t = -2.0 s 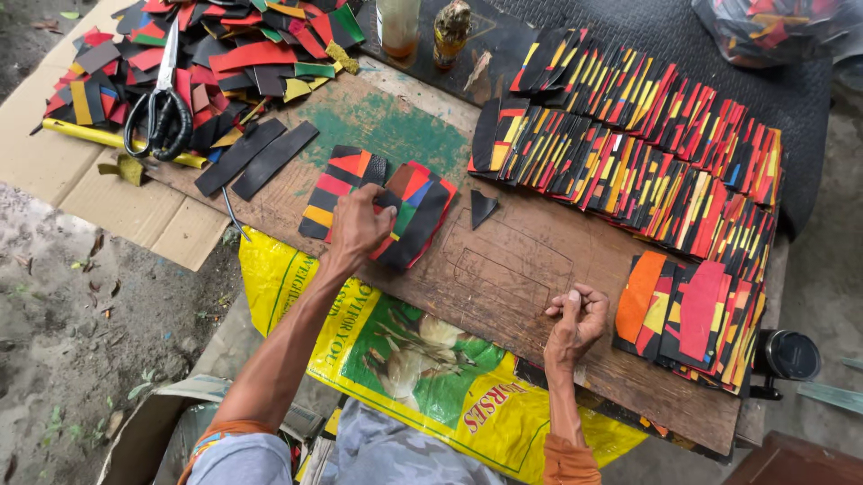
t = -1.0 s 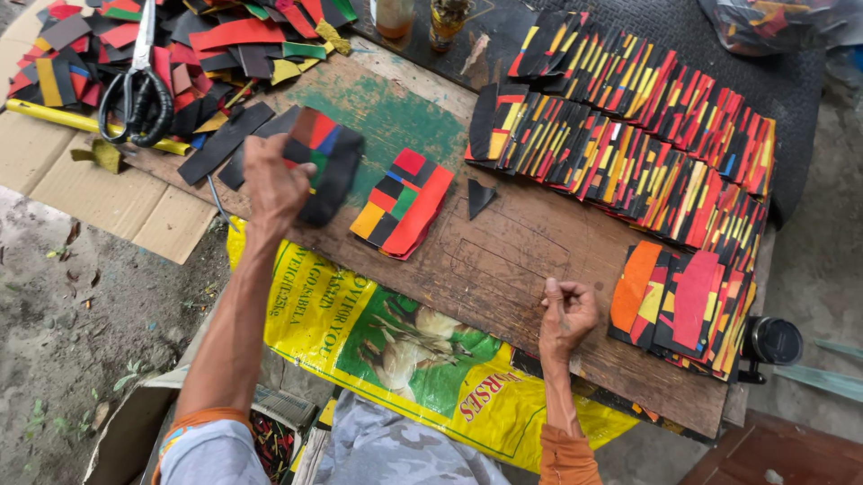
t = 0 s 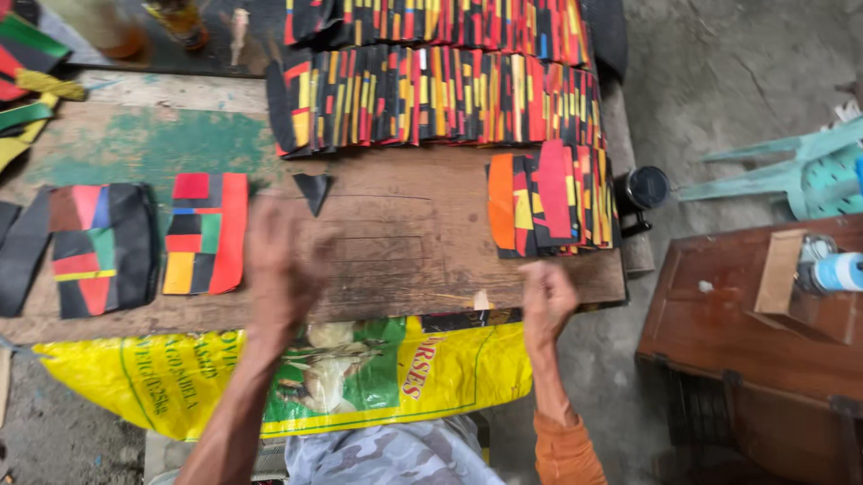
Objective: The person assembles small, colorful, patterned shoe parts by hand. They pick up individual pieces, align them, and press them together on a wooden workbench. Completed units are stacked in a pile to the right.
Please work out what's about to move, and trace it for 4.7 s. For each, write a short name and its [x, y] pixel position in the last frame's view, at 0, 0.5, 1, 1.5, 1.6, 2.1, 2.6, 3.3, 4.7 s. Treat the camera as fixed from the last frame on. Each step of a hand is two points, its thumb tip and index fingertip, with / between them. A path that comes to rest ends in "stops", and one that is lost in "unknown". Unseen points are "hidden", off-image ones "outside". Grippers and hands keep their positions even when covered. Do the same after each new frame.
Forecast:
orange strip: [502, 202] [502, 202] [509, 190] [375, 255] [374, 263] [375, 256] [430, 255] [436, 243] [428, 234]
black patchwork panel with red triangle and green patch: [519, 209] [519, 209] [527, 203] [396, 265] [393, 272] [394, 258] [319, 274] [366, 264] [379, 232]
left hand: [339, 243]/[309, 213] [525, 265]/[530, 226] [510, 237]/[523, 219] [384, 313]/[396, 287] [375, 325]/[386, 293] [379, 322]/[359, 281] [303, 273]/[283, 254] [372, 308]/[371, 274] [380, 305]/[386, 264]
right hand: [528, 266]/[522, 265] [568, 231]/[569, 202] [561, 240]/[568, 200] [555, 238]/[569, 205] [522, 252]/[528, 229] [376, 297]/[383, 274] [426, 304]/[432, 279] [418, 306]/[418, 275] [409, 306]/[409, 268]

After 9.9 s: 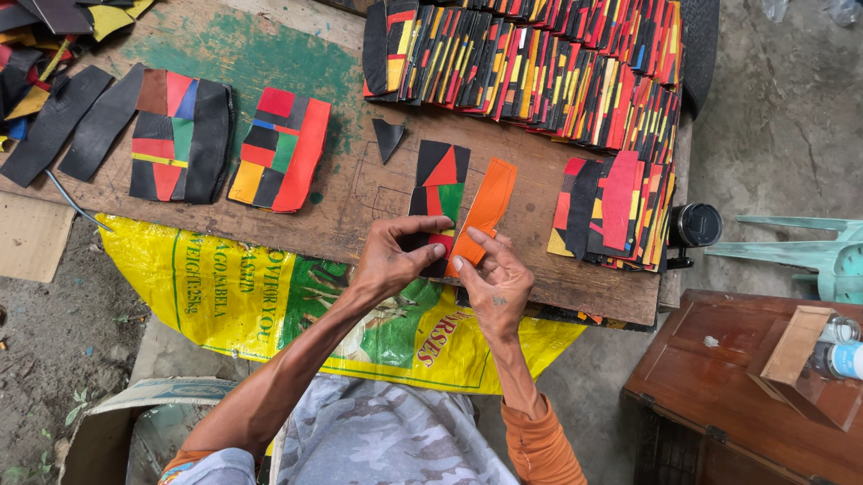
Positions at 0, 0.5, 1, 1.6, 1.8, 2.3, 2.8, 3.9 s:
orange strip: [483, 216] [478, 220] [475, 222] [480, 242] [479, 244] [474, 244] [473, 248] [469, 257]
black patchwork panel with red triangle and green patch: [437, 206] [438, 209] [435, 215] [442, 227] [444, 227] [443, 231] [441, 233] [437, 243]
left hand: [443, 250]/[448, 222] [443, 253]/[448, 224] [447, 258]/[447, 230] [449, 254]/[456, 228] [448, 257]/[455, 230] [448, 259]/[453, 232] [449, 262]/[452, 231] [448, 263]/[449, 240]

